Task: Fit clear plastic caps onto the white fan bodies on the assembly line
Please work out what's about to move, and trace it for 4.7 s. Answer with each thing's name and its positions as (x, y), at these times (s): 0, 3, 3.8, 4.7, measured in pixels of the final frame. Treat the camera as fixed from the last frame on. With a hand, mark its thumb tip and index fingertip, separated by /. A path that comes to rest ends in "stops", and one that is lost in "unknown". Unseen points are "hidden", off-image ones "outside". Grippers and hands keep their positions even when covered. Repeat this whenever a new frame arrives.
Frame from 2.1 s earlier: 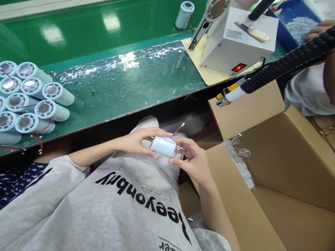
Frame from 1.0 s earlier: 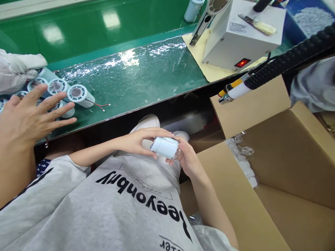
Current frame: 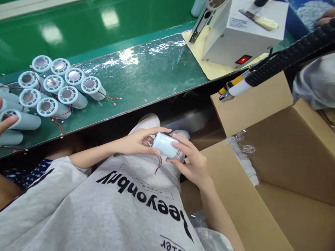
pale blue-white fan body: (166, 145) (209, 106) (205, 116) (181, 118)
clear plastic cap: hidden hidden (237, 130) (183, 124)
left hand: (161, 157)/(174, 131) (214, 119)/(205, 98) (214, 109)/(201, 117) (185, 111)/(181, 112)
right hand: (167, 158)/(170, 144) (205, 140)/(204, 141) (224, 132)/(226, 128) (177, 121)/(187, 115)

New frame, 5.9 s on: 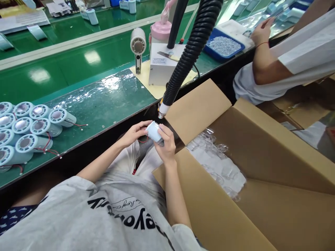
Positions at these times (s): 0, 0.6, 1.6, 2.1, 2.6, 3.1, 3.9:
pale blue-white fan body: (154, 132) (119, 181) (160, 124) (155, 136) (143, 146) (137, 159) (124, 166)
clear plastic cap: (160, 139) hidden (162, 134) (165, 147) (163, 158) (160, 170) (154, 174)
left hand: (150, 133)/(154, 123) (130, 185)/(149, 152) (150, 134)/(156, 122) (147, 149)/(151, 146) (143, 161)/(151, 152) (135, 177)/(140, 172) (132, 180)/(136, 172)
right hand: (157, 136)/(156, 131) (145, 169)/(142, 173) (155, 132)/(160, 126) (157, 145)/(160, 140) (155, 153)/(156, 152) (150, 163)/(148, 169) (149, 167)/(144, 169)

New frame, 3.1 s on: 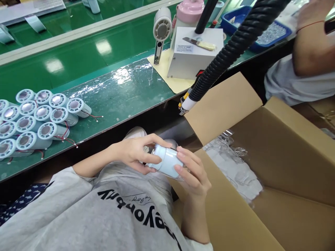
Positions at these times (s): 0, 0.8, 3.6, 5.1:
pale blue-white fan body: (167, 160) (156, 167) (51, 68) (51, 68)
pale blue-white fan body: (79, 107) (79, 107) (123, 147) (136, 167)
left hand: (152, 174)/(157, 170) (148, 177)/(152, 170) (124, 131)/(130, 138) (136, 182)/(150, 154)

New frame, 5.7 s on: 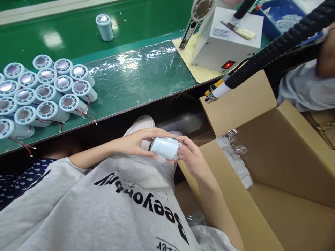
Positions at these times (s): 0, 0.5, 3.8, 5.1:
pale blue-white fan body: (165, 147) (165, 149) (102, 30) (102, 30)
pale blue-white fan body: (72, 105) (72, 105) (84, 123) (156, 140)
left hand: (158, 161)/(176, 138) (157, 161)/(175, 139) (73, 108)/(84, 114) (154, 153)/(164, 128)
right hand: (179, 144)/(173, 143) (179, 135)/(167, 147) unknown

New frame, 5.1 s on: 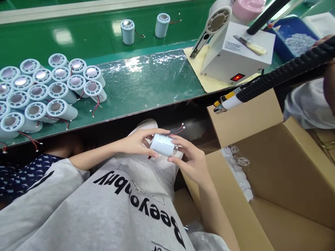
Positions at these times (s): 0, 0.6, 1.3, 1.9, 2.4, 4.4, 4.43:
pale blue-white fan body: (163, 145) (164, 149) (165, 151) (165, 148) (166, 151) (152, 26) (152, 26)
pale blue-white fan body: (95, 91) (95, 91) (95, 91) (95, 91) (95, 91) (110, 83) (110, 85)
left hand: (161, 159)/(171, 134) (159, 162)/(174, 140) (157, 164)/(175, 143) (158, 160)/(173, 140) (157, 164)/(176, 139) (105, 74)/(112, 79) (107, 74)/(117, 85)
right hand: (165, 157)/(168, 143) (173, 156)/(172, 142) (179, 143)/(171, 149) (182, 143)/(161, 151) (170, 161)/(167, 143) unknown

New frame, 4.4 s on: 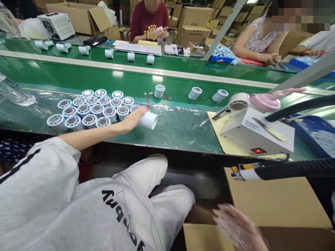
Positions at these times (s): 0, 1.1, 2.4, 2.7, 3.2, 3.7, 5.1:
pale blue-white fan body: (148, 120) (173, 185) (203, 180) (226, 178) (202, 193) (191, 200) (175, 168)
clear plastic cap: (230, 227) (181, 196) (209, 194) (226, 190) (209, 210) (203, 214) hidden
left hand: (150, 114)/(153, 121) (168, 200)/(182, 184) (201, 187)/(206, 172) (226, 182)/(227, 172) (187, 202)/(212, 189) (181, 212)/(207, 197) (186, 162)/(178, 167)
right hand: (229, 217)/(213, 201) (183, 186)/(182, 200) (203, 194)/(208, 186) (222, 188)/(225, 182) (195, 207)/(206, 198) (190, 217)/(200, 201) (230, 219)/(235, 227)

